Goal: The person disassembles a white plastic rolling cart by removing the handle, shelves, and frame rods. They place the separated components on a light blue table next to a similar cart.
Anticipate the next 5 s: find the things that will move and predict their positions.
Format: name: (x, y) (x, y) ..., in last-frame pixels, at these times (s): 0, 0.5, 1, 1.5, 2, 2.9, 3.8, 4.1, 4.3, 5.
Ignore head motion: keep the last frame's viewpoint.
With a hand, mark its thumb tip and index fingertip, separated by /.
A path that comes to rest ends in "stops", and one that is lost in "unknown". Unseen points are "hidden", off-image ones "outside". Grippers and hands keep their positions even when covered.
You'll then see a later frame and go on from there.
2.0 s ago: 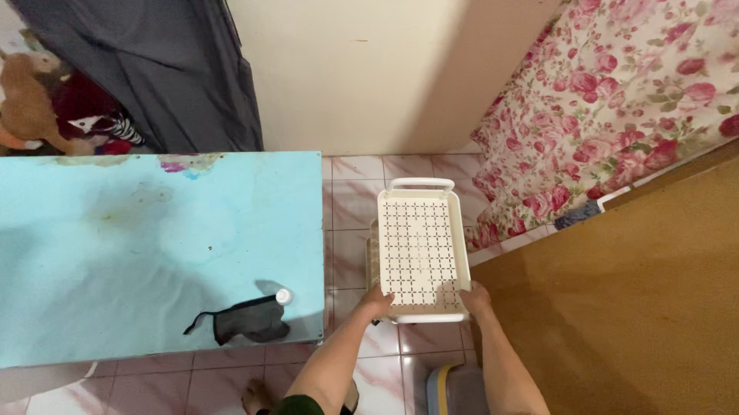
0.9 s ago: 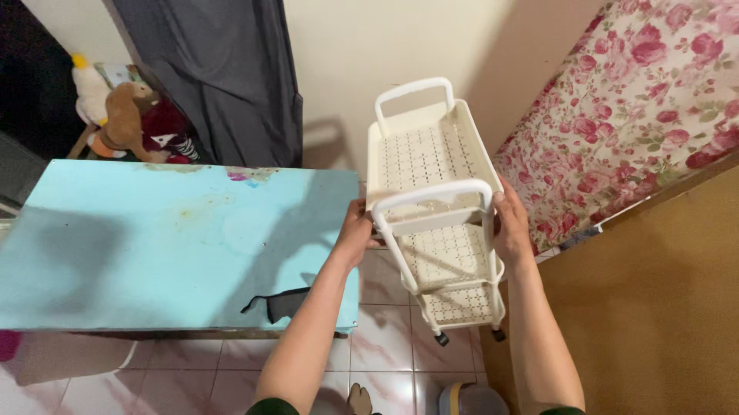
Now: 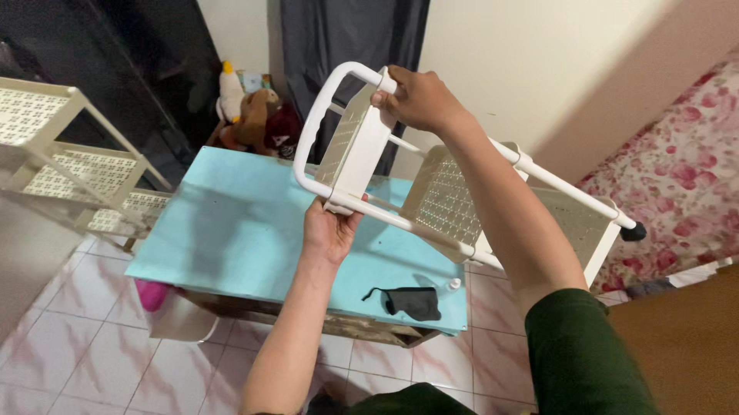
white three-tier plastic rolling cart: (460, 198) (396, 187) (390, 157) (380, 161) (364, 156) (371, 163) stops
white U-shaped cart handle: (315, 118) (236, 137) (230, 120) (231, 119) (215, 105) (223, 104) (221, 110) (214, 110) stops
white U-shaped cart handle: (328, 112) (265, 162) (263, 173) (262, 188) (253, 180) hidden hidden hidden hidden (255, 202)
left hand: (326, 189)/(350, 184) (259, 196)/(280, 189) (247, 188)/(270, 180) (261, 177)/(273, 181) (250, 161)/(259, 177) (266, 175)/(255, 160) (267, 182)/(255, 169) (258, 185)/(231, 167) (224, 169)/(209, 147) (232, 148)/(232, 144)
right hand: (374, 98)/(388, 88) (267, 107)/(286, 97) (260, 88)/(274, 89) (271, 107)/(286, 85) (362, 120)/(366, 105) (357, 186)/(382, 178) (356, 194)/(386, 185) (354, 198)/(389, 188) (326, 191)/(346, 180) (240, 151)/(236, 134)

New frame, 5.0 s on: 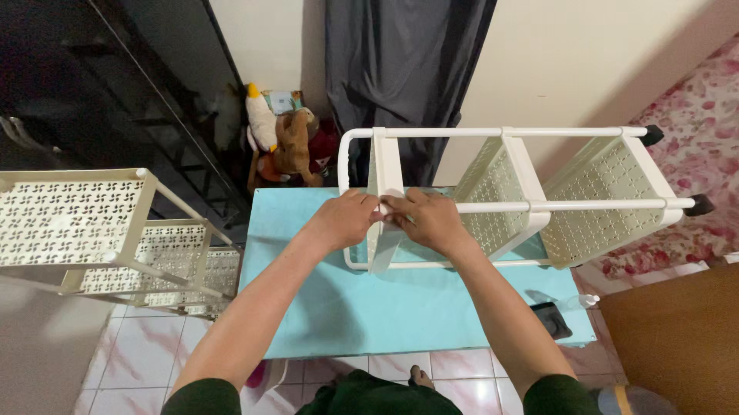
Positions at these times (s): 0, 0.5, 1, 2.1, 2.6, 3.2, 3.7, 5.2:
white U-shaped cart handle: (343, 167) (343, 168) (343, 168) (346, 183) (345, 185) (340, 187) (313, 214) (291, 245)
left hand: (380, 216)/(372, 209) (384, 218)/(376, 210) (382, 225)/(371, 208) (373, 134)/(373, 121) (373, 142)/(371, 136) (379, 133)/(371, 137) (332, 161)/(335, 158) (266, 239)/(249, 223)
right hand: (392, 219)/(384, 201) (395, 219)/(386, 202) (389, 219)/(386, 201) (394, 143)/(391, 131) (387, 139)/(383, 133) (384, 141)/(382, 129) (381, 132)/(381, 112) (317, 242)/(316, 233)

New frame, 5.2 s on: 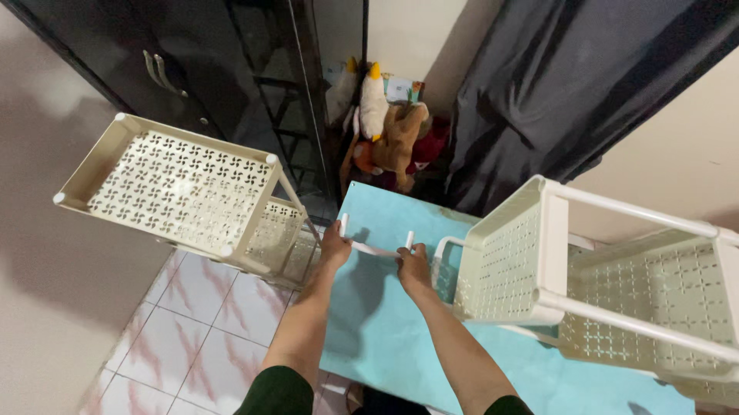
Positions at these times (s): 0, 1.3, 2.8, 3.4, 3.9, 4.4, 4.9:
white three-tier plastic rolling cart: (629, 302) (629, 302) (638, 291) (665, 297) (646, 306) (614, 296) (609, 289)
white U-shaped cart handle: (374, 251) (376, 230) stops
white U-shaped cart handle: (436, 263) (436, 263) (436, 263) (441, 279) (443, 331) (428, 314) (415, 298)
left hand: (351, 236)/(339, 216) (386, 233)/(377, 209) (479, 305)/(474, 301) (516, 291)/(508, 289) (524, 244)/(517, 227) (482, 295)/(468, 284) (481, 266)/(473, 256)
right hand: (400, 257)/(402, 247) (392, 238)/(402, 212) (637, 339)/(694, 361) (682, 314)/(726, 313) (681, 265)/(718, 234) (623, 238)/(642, 212) (606, 234)/(623, 219)

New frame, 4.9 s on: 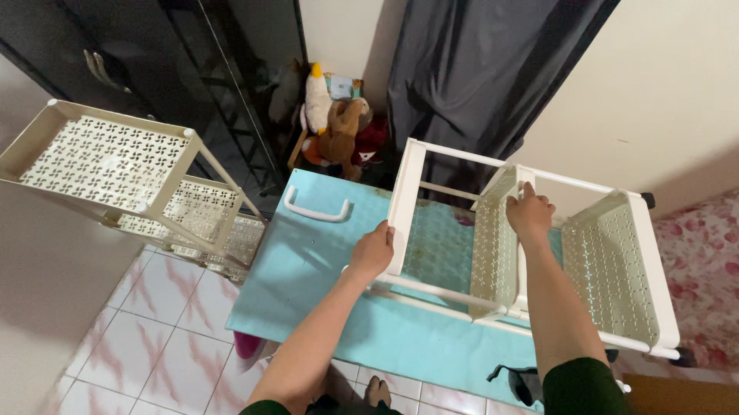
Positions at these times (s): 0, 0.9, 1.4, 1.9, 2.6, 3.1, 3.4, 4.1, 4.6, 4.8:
white U-shaped cart handle: (346, 272) hidden hidden hidden hidden (344, 275) (350, 282) (353, 281) (319, 261) (302, 261)
left hand: (391, 229)/(387, 223) (378, 277)/(372, 273) (382, 280)/(371, 274) (382, 284)/(372, 275) (384, 287)/(372, 275) (361, 303)/(353, 292) (365, 310)/(364, 287) (369, 297)/(368, 289) (346, 298)/(338, 295) (331, 299)/(333, 295)
right hand: (510, 199)/(525, 185) (386, 256)/(416, 234) (386, 257)/(415, 235) (387, 258)/(415, 236) (388, 259)/(417, 236) (393, 280)/(406, 263) (388, 310)/(396, 298) (387, 301)/(391, 296) (381, 299)/(401, 289) (367, 311)/(370, 304)

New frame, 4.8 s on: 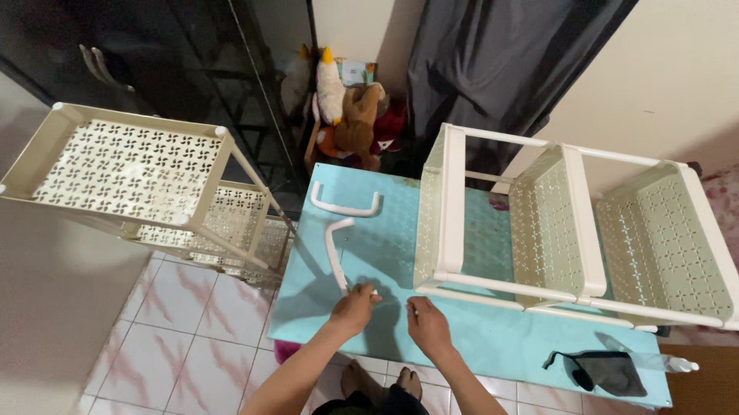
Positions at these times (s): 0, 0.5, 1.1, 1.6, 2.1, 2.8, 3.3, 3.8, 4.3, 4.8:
white three-tier plastic rolling cart: (557, 225) (557, 225) (557, 225) (557, 225) (557, 225) (557, 225) (544, 228) (546, 231) (550, 228) (543, 235)
white U-shaped cart handle: (335, 261) (324, 277) (343, 252) (341, 240) stops
left hand: (370, 298)/(370, 293) (357, 254)/(368, 261) (314, 245)/(304, 244) (310, 229)/(304, 226) (310, 227)/(298, 227) (389, 250)/(385, 250) (443, 240)/(432, 248) (434, 240)/(430, 251) (435, 237)/(425, 241) (440, 142)/(420, 145)
right hand: (408, 307)/(410, 300) (357, 292)/(356, 280) (367, 250)/(374, 244) (361, 246)/(370, 238) (360, 250)/(375, 240) (423, 264)/(435, 233) (445, 278)/(446, 272) (438, 284)/(449, 273) (454, 269)/(456, 248) (468, 151)/(471, 128)

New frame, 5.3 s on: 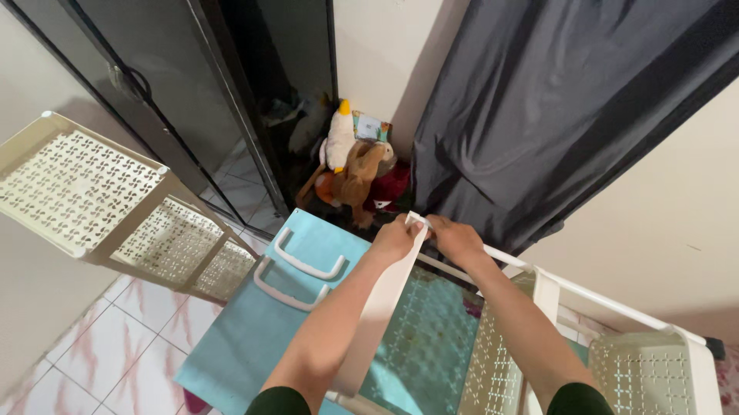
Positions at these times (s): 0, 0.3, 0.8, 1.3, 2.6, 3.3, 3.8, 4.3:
white three-tier plastic rolling cart: (508, 352) (509, 354) (503, 360) (498, 364) (519, 356) (521, 377) (513, 372) (503, 380)
left hand: (420, 223)/(409, 221) (416, 223)/(410, 221) (384, 277)/(371, 261) (347, 384)/(349, 358) (351, 352)/(354, 336) (361, 289)/(368, 274) (359, 268)/(368, 258) (334, 307)/(338, 280)
right hand: (435, 236)/(429, 218) (433, 235)/(433, 226) (439, 251)/(449, 220) (470, 395)/(491, 363) outside (533, 406)/(567, 409) (527, 374)/(569, 385) (453, 374)/(483, 359)

